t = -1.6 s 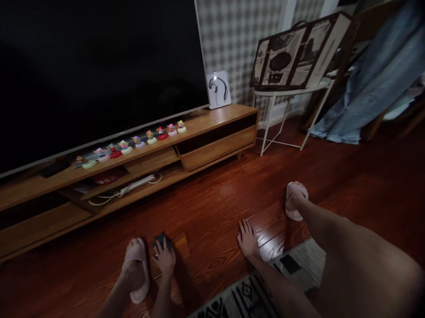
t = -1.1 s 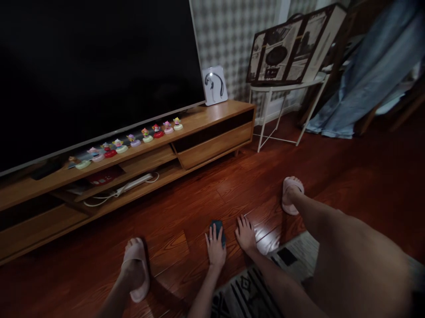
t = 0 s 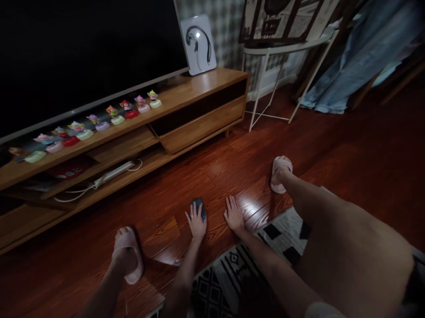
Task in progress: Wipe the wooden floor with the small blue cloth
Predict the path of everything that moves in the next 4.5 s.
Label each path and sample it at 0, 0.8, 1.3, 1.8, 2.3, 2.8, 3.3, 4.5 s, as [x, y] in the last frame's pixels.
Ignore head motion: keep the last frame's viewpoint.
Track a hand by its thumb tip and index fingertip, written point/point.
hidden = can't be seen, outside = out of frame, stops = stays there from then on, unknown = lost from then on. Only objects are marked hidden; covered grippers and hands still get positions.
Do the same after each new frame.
small blue cloth: [199, 210] [180, 183] [231, 180] [171, 199] [200, 212] [213, 223] [166, 243] [171, 245]
left hand: [204, 215]/[201, 203] [187, 182]/[181, 180] [231, 189]/[236, 180] [176, 199]/[171, 194] [207, 216]/[202, 207] [216, 230]/[217, 217] [182, 244]/[175, 233] [158, 242]/[149, 236]
right hand: [227, 211]/[227, 197] [228, 213]/[227, 198] [227, 213]/[226, 200] [227, 211]/[226, 199] [226, 210]/[225, 198] [229, 214]/[227, 202] [212, 235]/[224, 216] [209, 231]/[220, 216]

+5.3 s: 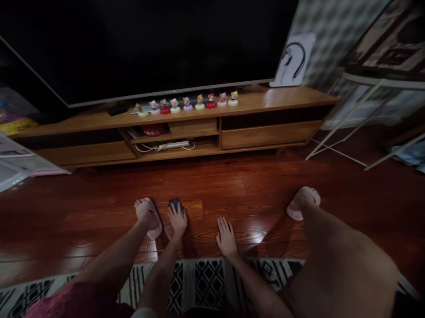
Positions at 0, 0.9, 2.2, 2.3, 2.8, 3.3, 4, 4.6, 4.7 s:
small blue cloth: [175, 208] [193, 205] [199, 203] [185, 202] [200, 217] [175, 206] [196, 202] [222, 215] [221, 211]
left hand: [186, 211]/[178, 201] [198, 212]/[196, 201] [200, 207]/[198, 199] [191, 208]/[189, 199] [193, 222]/[191, 210] [170, 210]/[167, 198] [198, 209]/[196, 199] [228, 223]/[228, 209] [223, 220]/[226, 207]
right hand: [220, 234]/[217, 218] [221, 233]/[218, 218] [222, 233]/[217, 219] [222, 233]/[217, 219] [221, 233]/[217, 218] [244, 223]/[240, 212] stops

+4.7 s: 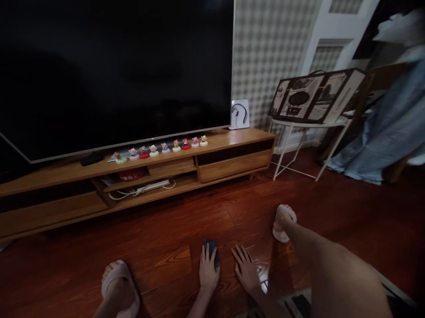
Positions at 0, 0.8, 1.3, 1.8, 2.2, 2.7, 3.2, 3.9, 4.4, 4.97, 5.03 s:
small blue cloth: [211, 254] [217, 264] [164, 258] [216, 257] [170, 256] [217, 256] [188, 256] [208, 255] [209, 249] [218, 219] [216, 220]
left hand: [215, 267]/[216, 248] [221, 279]/[221, 255] [158, 276]/[152, 256] [218, 274]/[222, 251] [176, 260]/[172, 248] [217, 272]/[221, 251] [194, 265]/[189, 249] [211, 266]/[207, 250] [128, 267]/[128, 263] [129, 269]/[127, 262] [130, 269]/[127, 262]
right hand: [239, 264]/[231, 249] [238, 263]/[230, 249] [238, 263]/[230, 249] [236, 260]/[230, 246] [236, 260]/[230, 245] [237, 260]/[230, 245] [237, 260]/[231, 245] [217, 270]/[205, 254] [212, 259]/[200, 247] [218, 225]/[212, 215] [217, 227]/[211, 217]

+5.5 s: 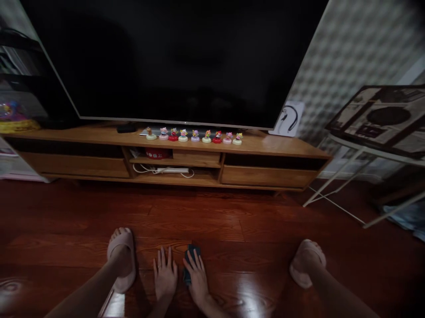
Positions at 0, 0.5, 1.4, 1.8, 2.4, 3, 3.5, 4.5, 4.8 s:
small blue cloth: [193, 263] [270, 249] [256, 244] [201, 262] [255, 254] [216, 252] [217, 258] [199, 270] [211, 259]
left hand: [135, 239]/[136, 231] [175, 266]/[170, 252] stops
right hand: [191, 276]/[182, 258] [266, 254]/[267, 241] [252, 251]/[249, 235] [202, 277]/[194, 256] [249, 260]/[250, 243] [219, 266]/[208, 248] [216, 273]/[209, 253] [200, 284]/[191, 264] [216, 273]/[203, 256]

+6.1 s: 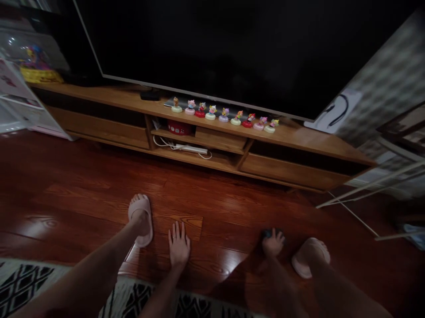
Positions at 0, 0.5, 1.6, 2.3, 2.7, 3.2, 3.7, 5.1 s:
small blue cloth: [272, 236] [215, 190] [261, 223] [261, 235] [212, 233] [237, 234] [192, 250] [270, 241]
left hand: [183, 235]/[181, 221] [151, 207]/[151, 199] [151, 212]/[148, 201] [178, 242]/[182, 227] stops
right hand: [265, 236]/[271, 227] [212, 197]/[212, 188] [254, 229]/[256, 217] [256, 247]/[251, 229] [210, 247]/[207, 229] [240, 246]/[229, 231] [197, 265]/[183, 246] [267, 246]/[262, 231]

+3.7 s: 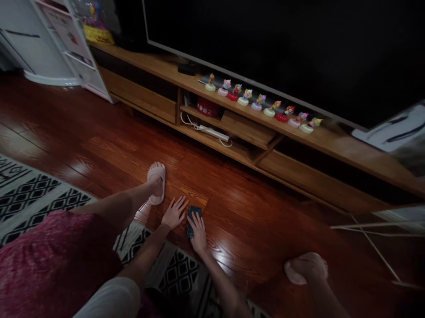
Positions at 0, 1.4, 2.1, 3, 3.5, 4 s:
small blue cloth: [195, 222] [270, 239] [213, 224] [205, 222] [228, 219] [256, 227]
right hand: [196, 234]/[188, 215] [265, 242]/[264, 228] [216, 234]/[206, 223] [202, 235]/[197, 215] [231, 227]/[223, 213] [253, 229]/[256, 219]

